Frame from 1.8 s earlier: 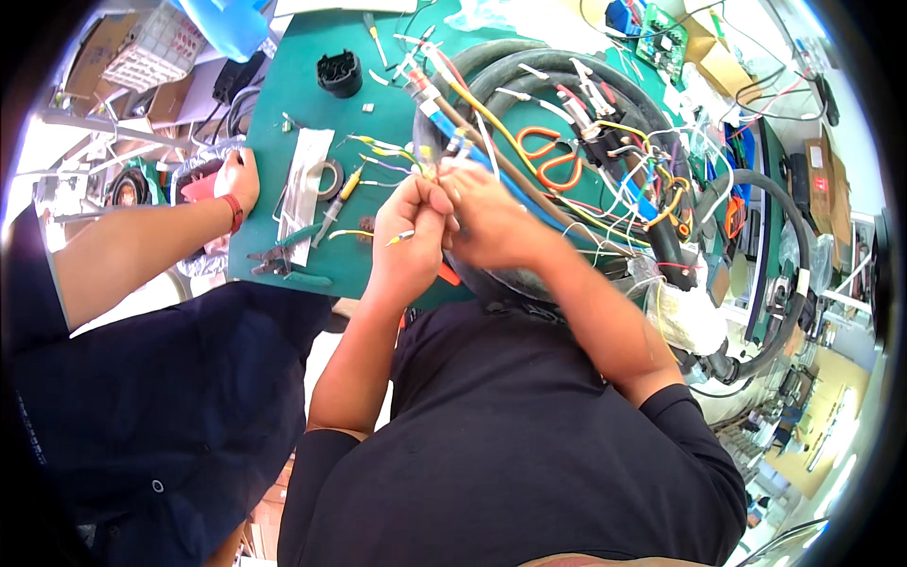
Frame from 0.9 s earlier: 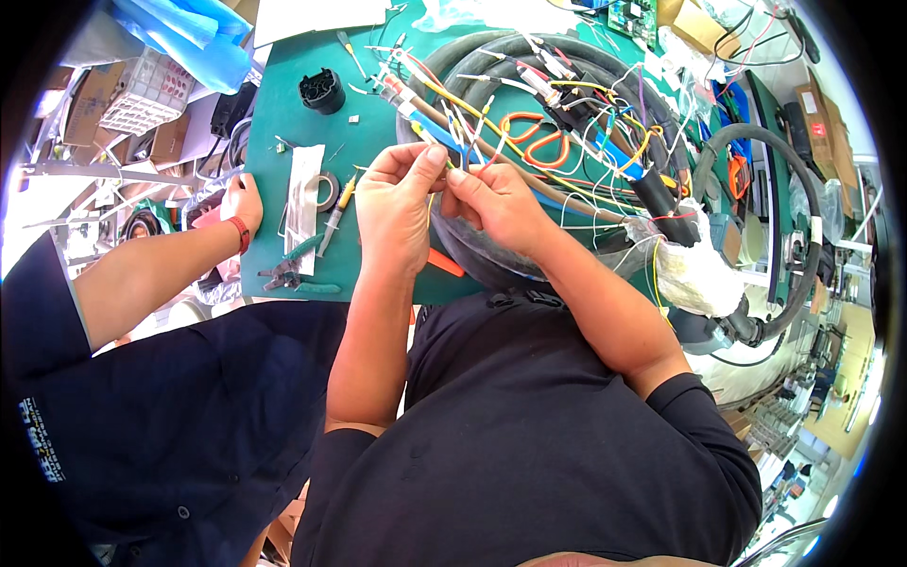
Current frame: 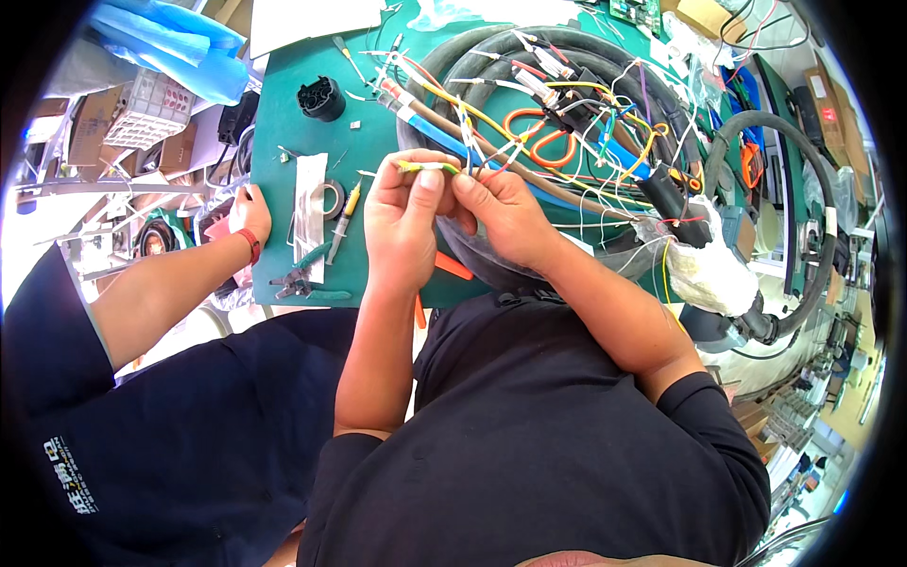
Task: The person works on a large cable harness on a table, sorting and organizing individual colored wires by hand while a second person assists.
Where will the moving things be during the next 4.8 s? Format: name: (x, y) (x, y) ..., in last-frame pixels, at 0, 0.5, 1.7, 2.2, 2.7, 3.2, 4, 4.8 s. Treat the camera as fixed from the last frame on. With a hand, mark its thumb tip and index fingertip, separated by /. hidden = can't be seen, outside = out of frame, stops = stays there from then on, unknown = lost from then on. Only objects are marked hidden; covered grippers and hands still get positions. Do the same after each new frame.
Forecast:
left hand: (433, 175)/(441, 166) (432, 175)/(436, 165) (455, 172)/(452, 177) (453, 170)/(459, 171) (450, 175)/(453, 178) (451, 172)/(452, 171) (466, 179)/(470, 181) (464, 179)/(468, 176)
right hand: (457, 178)/(442, 207) (451, 184)/(440, 209) (455, 193)/(453, 229) (451, 194)/(449, 225) (446, 195)/(438, 225) (448, 193)/(429, 219) (445, 199)/(426, 220) (442, 203)/(429, 221)

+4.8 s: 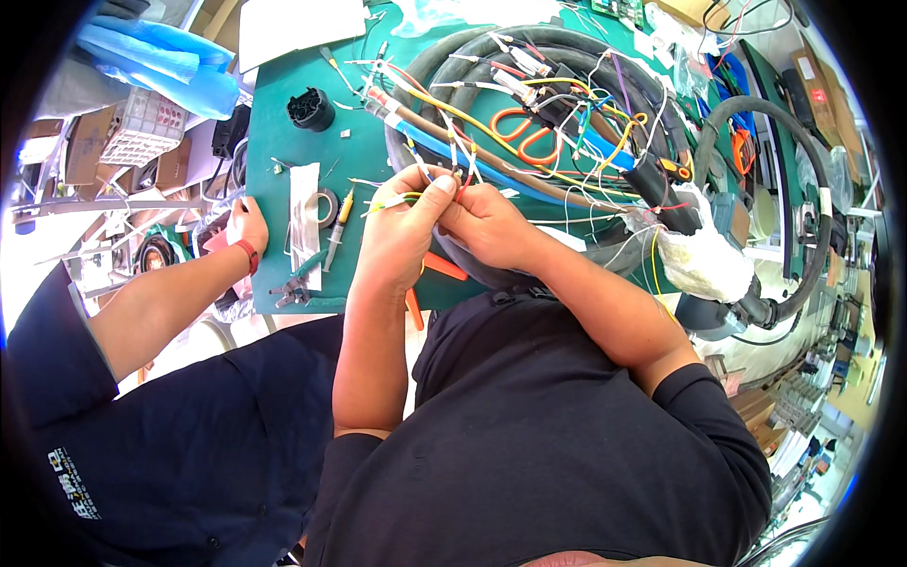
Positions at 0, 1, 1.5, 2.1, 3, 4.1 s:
large black cable harness with colored wires: (539, 156) (539, 157) (537, 159) (544, 173) (546, 165) (527, 160)
left hand: (450, 180)/(454, 177) (456, 181)/(456, 177) (457, 186)/(446, 160) (454, 201)/(451, 215) (402, 165)/(392, 167) (361, 191)/(367, 181)
right hand: (430, 205)/(419, 223) (425, 205)/(411, 210) (444, 194)/(433, 211) (503, 235)/(486, 229) (502, 247)/(488, 242) (502, 240)/(492, 246)

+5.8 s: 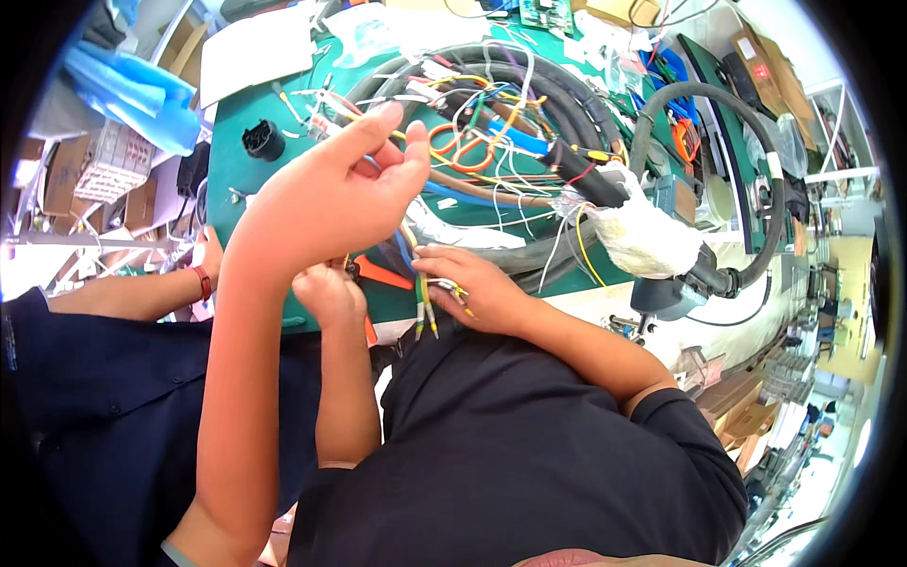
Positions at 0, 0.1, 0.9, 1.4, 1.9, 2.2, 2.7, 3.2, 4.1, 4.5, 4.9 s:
large black cable harness with colored wires: (489, 167) (503, 170) (557, 154) (516, 149) (528, 141) (524, 137) (515, 137) (514, 138) (499, 133) (496, 136) (483, 131)
left hand: (318, 235)/(324, 224) (318, 242)/(322, 230) (312, 364)/(308, 350) (440, 289)/(436, 273) (578, 157)/(581, 146) (560, 154)/(562, 150) (546, 149)/(553, 152) (572, 162)/(571, 150) (578, 149)/(576, 142) (547, 147)/(554, 142) (528, 126)/(535, 124)
right hand: (439, 290)/(421, 263) (453, 293)/(433, 263) (562, 96)/(543, 90) (514, 63)/(486, 63) (534, 117)/(513, 92) (526, 97)/(516, 97) (538, 91)/(523, 87) (562, 107)/(549, 109) (574, 122)/(560, 121) (577, 112)/(562, 115) (592, 118)/(576, 119)

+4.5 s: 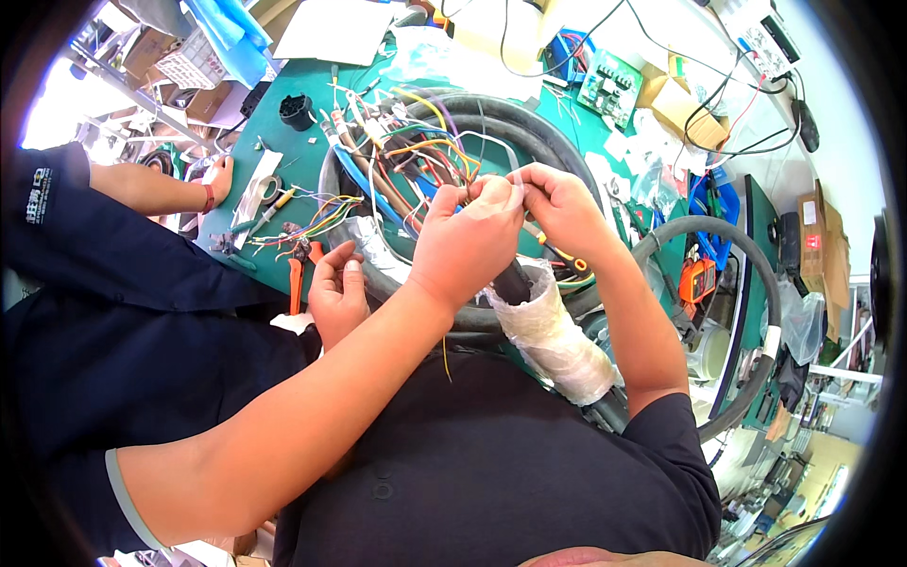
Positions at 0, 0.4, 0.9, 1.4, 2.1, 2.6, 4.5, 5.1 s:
large black cable harness with colored wires: (431, 181) (419, 172) (390, 151) (434, 204) (469, 196) (475, 205) (476, 222) (457, 223)
left hand: (476, 210)/(485, 207) (446, 180)/(454, 181) (446, 199)/(447, 198) (509, 241)/(518, 231) (475, 226)/(472, 209) (469, 189)/(451, 178) (442, 311)/(448, 299) (462, 303)/(482, 291)
right hand: (525, 187)/(511, 186) (539, 199)/(525, 194) (515, 219)/(494, 194) (478, 222)/(470, 213) (548, 171)/(527, 182) (536, 167)/(511, 182) (551, 178)/(524, 184) (492, 237)/(459, 222)

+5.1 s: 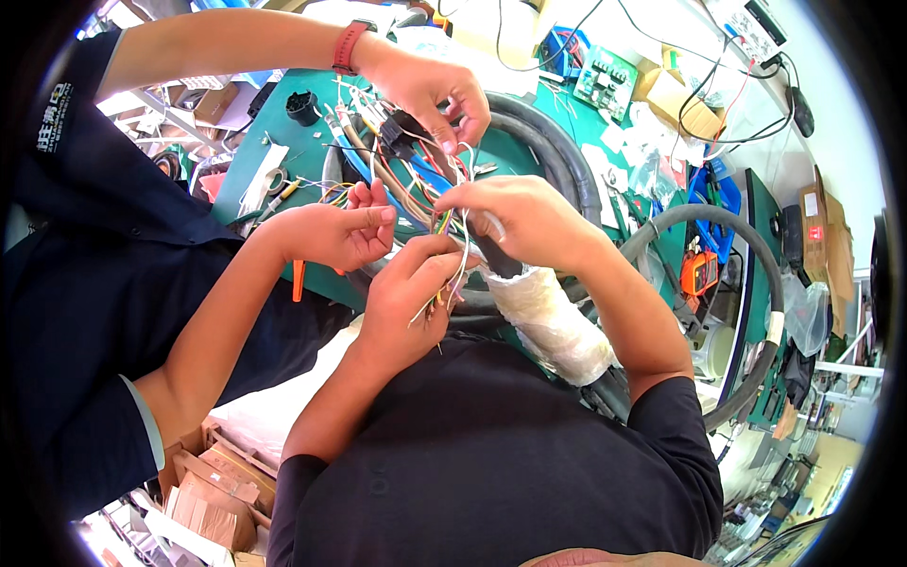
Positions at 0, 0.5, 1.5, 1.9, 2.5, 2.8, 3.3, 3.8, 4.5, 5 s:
large black cable harness with colored wires: (442, 196) (452, 195) (454, 194) (450, 194) (455, 192) (454, 186) (458, 195) (471, 193) (479, 198) (419, 101)
left hand: (449, 273)/(468, 259) (425, 305)/(427, 288) (376, 278)/(367, 265) (422, 212)/(429, 184) (428, 212)/(425, 192) (427, 215)/(421, 197) (444, 146)/(423, 111) (470, 128)/(462, 106) (495, 148)/(493, 144) (471, 279)/(507, 247)
right hand: (477, 210)/(444, 195) (505, 152)/(480, 135) (514, 184)/(493, 176) (512, 182)/(492, 176) (505, 136)/(492, 113) (473, 111)/(454, 100) (469, 133)/(450, 141) (479, 135)/(472, 125) (480, 155)/(467, 127) (473, 172)/(466, 158)

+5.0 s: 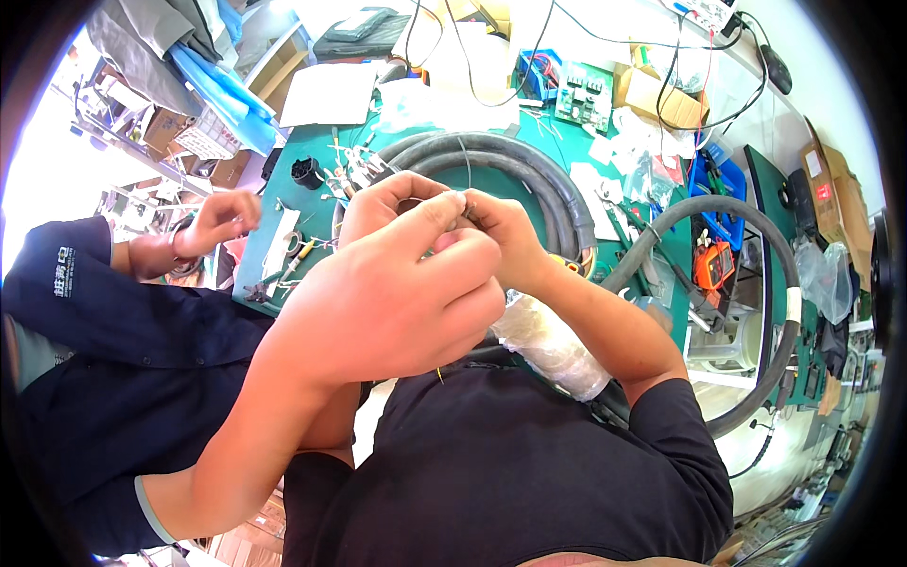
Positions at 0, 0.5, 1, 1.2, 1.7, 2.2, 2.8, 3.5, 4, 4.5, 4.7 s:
large black cable harness with colored wires: (376, 173) (443, 245) (448, 242) (446, 241) (455, 242) (453, 243) (454, 245) (444, 246) (414, 244) (441, 249) (451, 253)
left hand: (427, 315)/(448, 286) (445, 218)/(445, 206) (458, 193)/(457, 186) (447, 187)/(451, 190) (454, 182)/(451, 189) (450, 180)/(455, 182) (452, 178)/(463, 174) (441, 174)/(446, 173) (475, 195)/(471, 193) (478, 210)/(478, 211) (479, 216)/(481, 219)
right hand: (443, 220)/(437, 208) (439, 219)/(448, 220) (449, 209)/(451, 211) (452, 216)/(448, 209) (477, 213)/(473, 203) (480, 215)/(470, 165) (479, 224)/(459, 165) (493, 218)/(486, 211) (482, 203)/(485, 208) (497, 243)/(501, 236) (500, 241)/(506, 235)

